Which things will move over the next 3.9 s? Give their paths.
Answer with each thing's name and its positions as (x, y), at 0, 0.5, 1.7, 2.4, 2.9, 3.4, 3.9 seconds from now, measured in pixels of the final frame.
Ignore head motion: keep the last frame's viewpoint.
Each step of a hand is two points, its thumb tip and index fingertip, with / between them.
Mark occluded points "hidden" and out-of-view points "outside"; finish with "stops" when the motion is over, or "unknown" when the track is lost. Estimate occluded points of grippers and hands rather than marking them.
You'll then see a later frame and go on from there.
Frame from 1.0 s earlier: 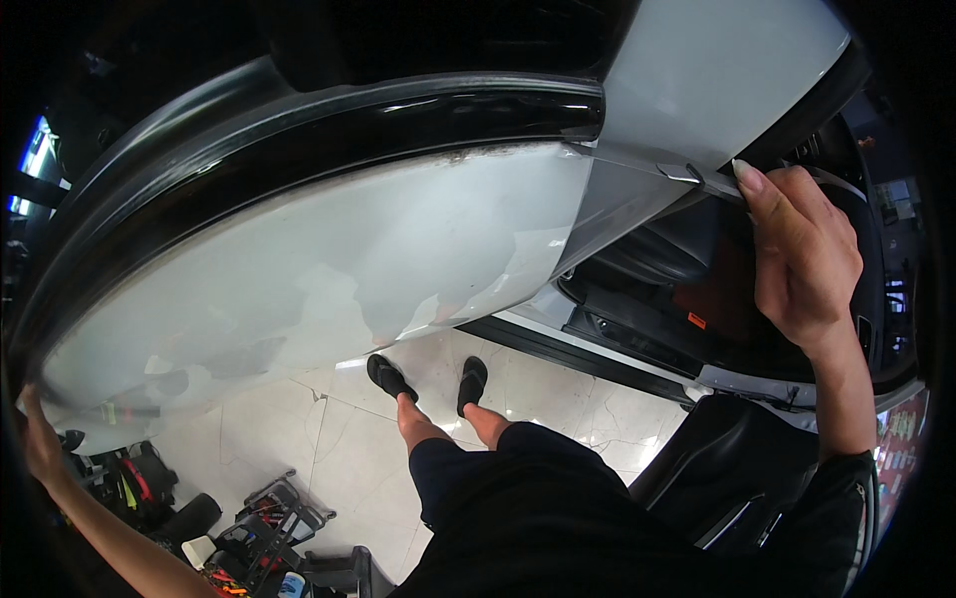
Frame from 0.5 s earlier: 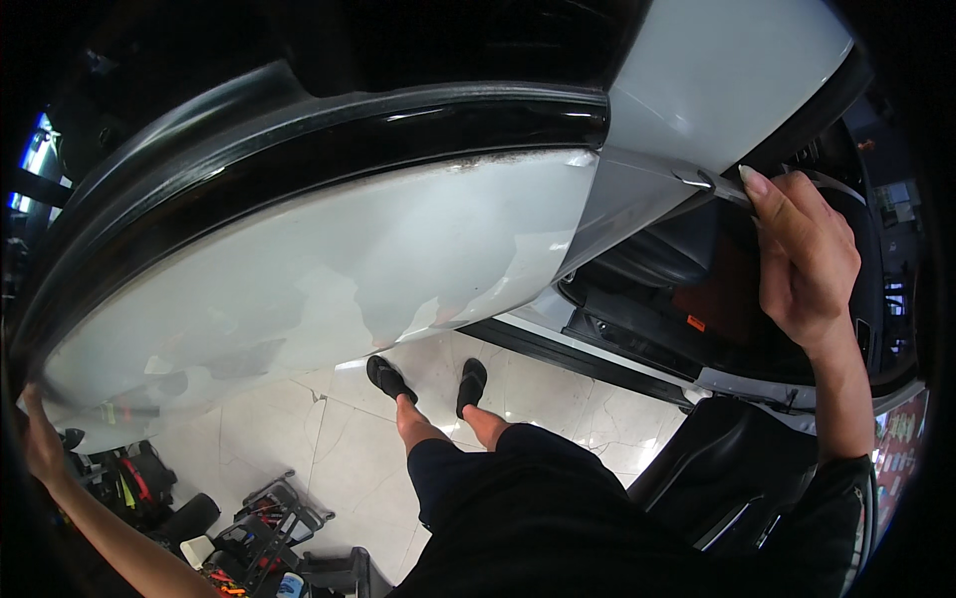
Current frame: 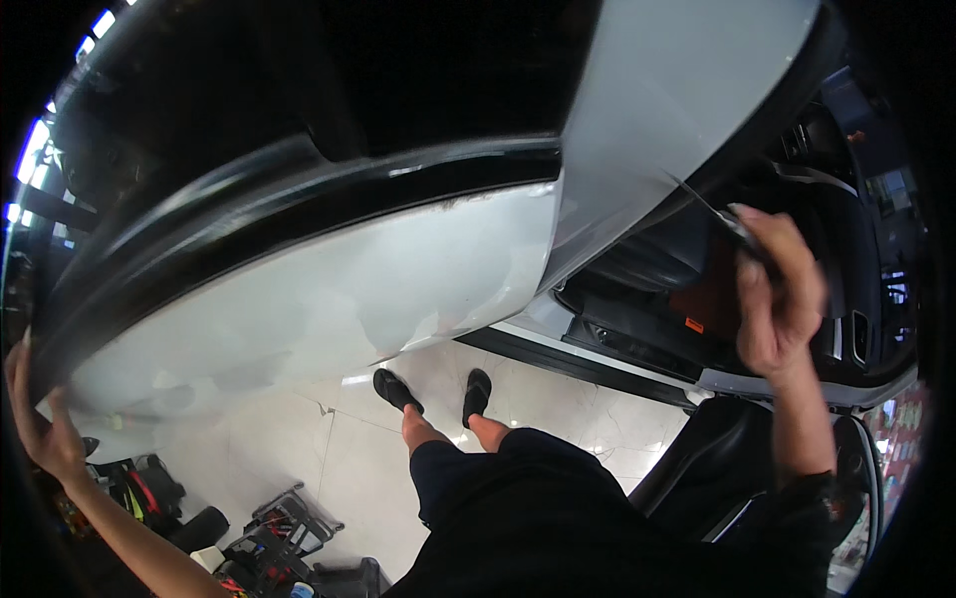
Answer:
metal utility knife: (738, 229) (681, 222) (685, 209) (690, 207) (698, 212) (691, 183) (706, 273)
white rear car door: (314, 269) (295, 262) (214, 290) (230, 284) (227, 282) (218, 279) (199, 294)
left hand: (55, 384)/(33, 349) (65, 362)/(38, 313) (69, 348)/(45, 296) (69, 344)/(47, 292) (70, 339)/(49, 288) (65, 335)/(37, 279) (66, 341)/(40, 290)
right hand: (741, 265)/(731, 216) (622, 240)/(610, 224) (626, 193)/(600, 201) (616, 178)/(610, 192) (629, 176)/(624, 190) (618, 168)/(598, 184) (642, 229)/(601, 230)

